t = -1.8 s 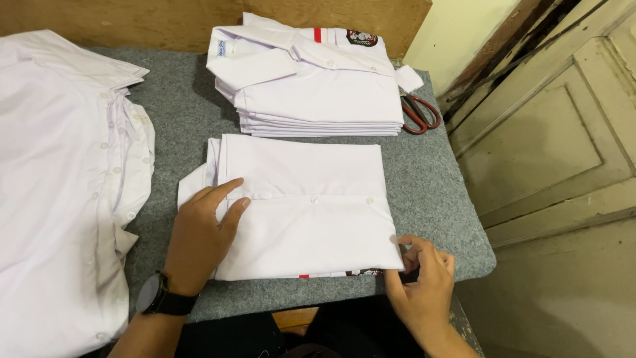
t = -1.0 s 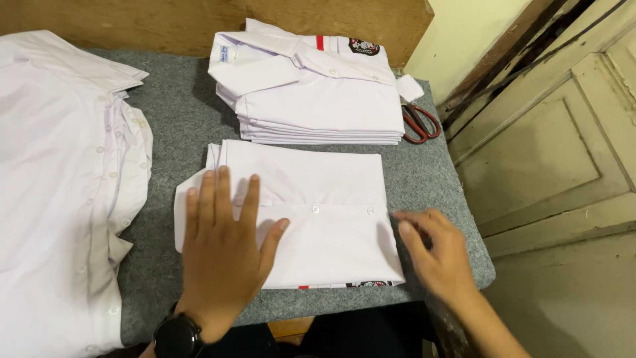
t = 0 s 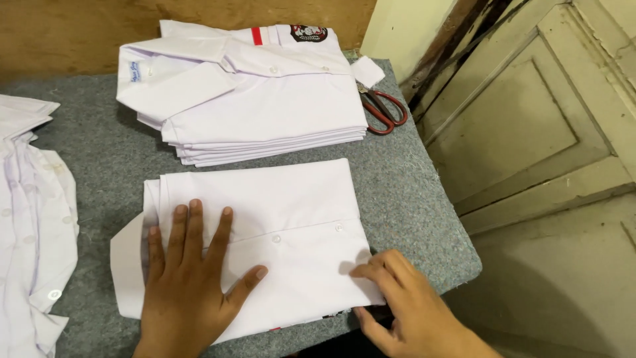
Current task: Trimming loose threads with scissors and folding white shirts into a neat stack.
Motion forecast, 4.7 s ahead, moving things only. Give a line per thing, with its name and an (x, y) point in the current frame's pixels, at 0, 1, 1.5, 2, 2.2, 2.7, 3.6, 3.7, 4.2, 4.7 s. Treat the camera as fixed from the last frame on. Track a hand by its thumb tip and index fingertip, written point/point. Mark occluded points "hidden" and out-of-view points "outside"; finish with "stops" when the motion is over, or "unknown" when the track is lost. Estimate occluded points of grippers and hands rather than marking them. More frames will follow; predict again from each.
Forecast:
left hand: (262, 275)/(226, 209) (364, 258)/(363, 205) (368, 299)/(367, 203) (349, 260)/(328, 187) (223, 242)/(218, 224) (187, 268)/(165, 259) (220, 331)/(190, 251) (220, 338)/(180, 247) outside/(175, 247) outside/(171, 250)
right hand: (356, 313)/(351, 272) (367, 334)/(351, 294) (363, 232)/(363, 228) (463, 223)/(466, 218) (443, 231)/(459, 201) (208, 271)/(217, 244) (207, 247)/(196, 224) (203, 245)/(192, 219) (189, 318)/(183, 307) (191, 344)/(189, 323)

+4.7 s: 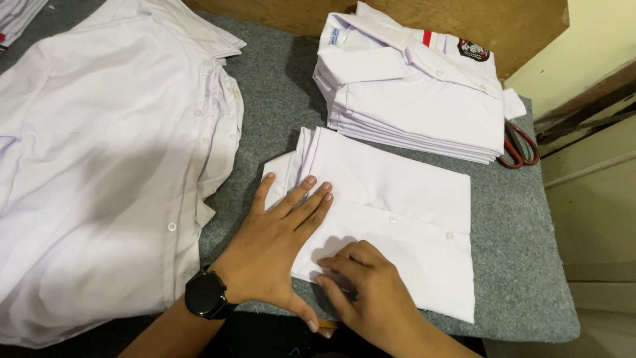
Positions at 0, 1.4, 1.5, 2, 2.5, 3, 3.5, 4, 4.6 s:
white collared shirt with red flag patch and black badge: (378, 223) (376, 215) (376, 215) (376, 215) (376, 215) (368, 214) stops
left hand: (319, 333)/(331, 195) (307, 270)/(336, 214) (305, 266)/(331, 214) (358, 252)/(344, 142) (351, 188)/(361, 163) (316, 179)/(321, 184) (303, 196)/(312, 193) (294, 195)/(315, 170) (303, 196)/(314, 183)
right hand: (316, 280)/(318, 262) (302, 307)/(311, 300) (300, 334)/(312, 341) (392, 195)/(414, 160) (394, 203)/(393, 168) (325, 198)/(322, 195) (321, 197)/(317, 187) (309, 187)/(315, 183) (317, 198)/(311, 192)

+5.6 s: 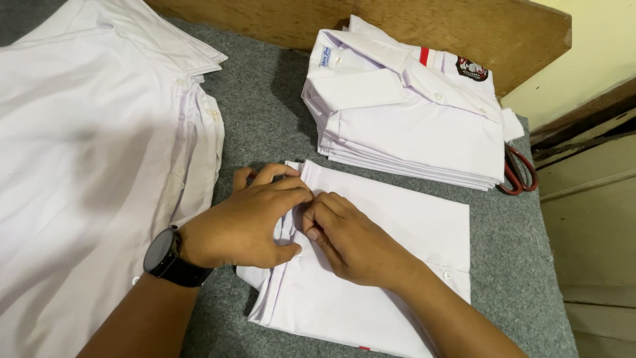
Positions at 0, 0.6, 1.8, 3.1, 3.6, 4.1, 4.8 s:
white collared shirt with red flag patch and black badge: (362, 261) (366, 261) (382, 277) (376, 287) (359, 303) (351, 308) (341, 273)
left hand: (293, 246)/(308, 214) (370, 285)/(351, 184) (417, 317)/(405, 251) (308, 204)/(327, 208) (352, 210)/(321, 175) (323, 215)/(306, 160) (287, 182)/(293, 188)
right hand: (308, 229)/(315, 239) (390, 235)/(409, 189) (482, 275)/(477, 281) outside/(312, 341) (485, 296)/(479, 298) (436, 267)/(446, 240) (402, 206)/(398, 204)

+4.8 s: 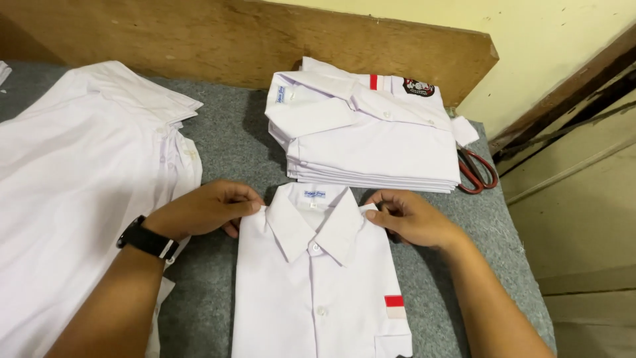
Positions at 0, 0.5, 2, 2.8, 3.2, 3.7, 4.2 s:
left hand: (258, 204)/(266, 210) (254, 200)/(255, 205) (253, 210)/(254, 188) (253, 195)/(263, 207) (258, 200)/(245, 213) (303, 269)/(265, 209) (327, 350)/(300, 279)
right hand: (369, 214)/(367, 214) (375, 210)/(378, 211) (373, 211)/(378, 191) (302, 213)/(314, 213) (288, 211)/(309, 225) (323, 273)/(357, 219) (327, 340)/(352, 273)

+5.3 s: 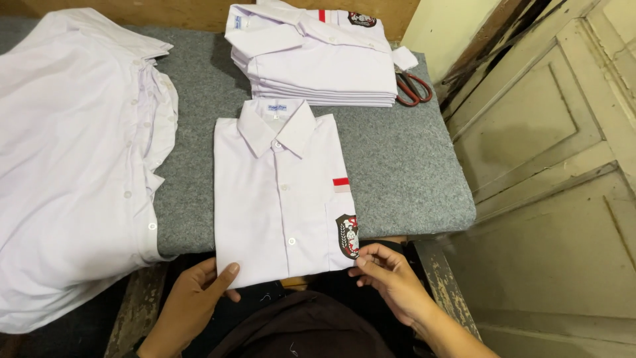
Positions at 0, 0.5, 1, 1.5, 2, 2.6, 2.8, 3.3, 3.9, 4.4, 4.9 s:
left hand: (237, 263)/(247, 259) (239, 263)/(247, 264) (238, 263)/(246, 255) (242, 263)/(249, 259) (241, 266)/(247, 267) (239, 265)/(246, 267) (240, 265)/(246, 267) (306, 257)/(297, 258) (332, 237)/(329, 243) (337, 234)/(331, 238) (337, 231)/(332, 237)
right hand: (358, 261)/(357, 258) (358, 252)/(350, 267) (351, 257)/(365, 269) (341, 262)/(337, 262) (351, 260)/(340, 266) (360, 271)/(358, 265) (360, 267)/(360, 268) (343, 256)/(343, 258) stops

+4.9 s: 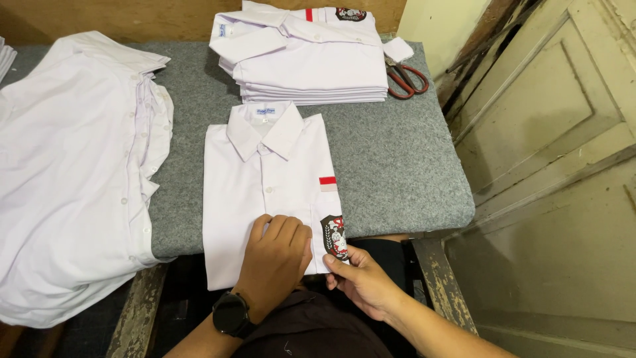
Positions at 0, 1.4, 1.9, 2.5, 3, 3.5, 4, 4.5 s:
white collared shirt with red flag patch and black badge: (271, 197) (263, 202) (312, 224) (328, 214) (343, 194) (308, 48) (294, 29) (300, 41)
left hand: (307, 234)/(302, 241) (282, 268)/(288, 256) (331, 345)/(314, 356) (241, 258)/(299, 252) (274, 177)/(296, 173) (227, 49)/(238, 26) (237, 15)/(211, 8) (288, 13)/(278, 0)
right hand: (324, 257)/(324, 258) (319, 298)/(309, 247) (390, 231)/(359, 213) (419, 224)/(388, 213) (426, 231)/(420, 209) (392, 35)/(389, 17) (364, 22)/(384, 1) (361, 14)/outside

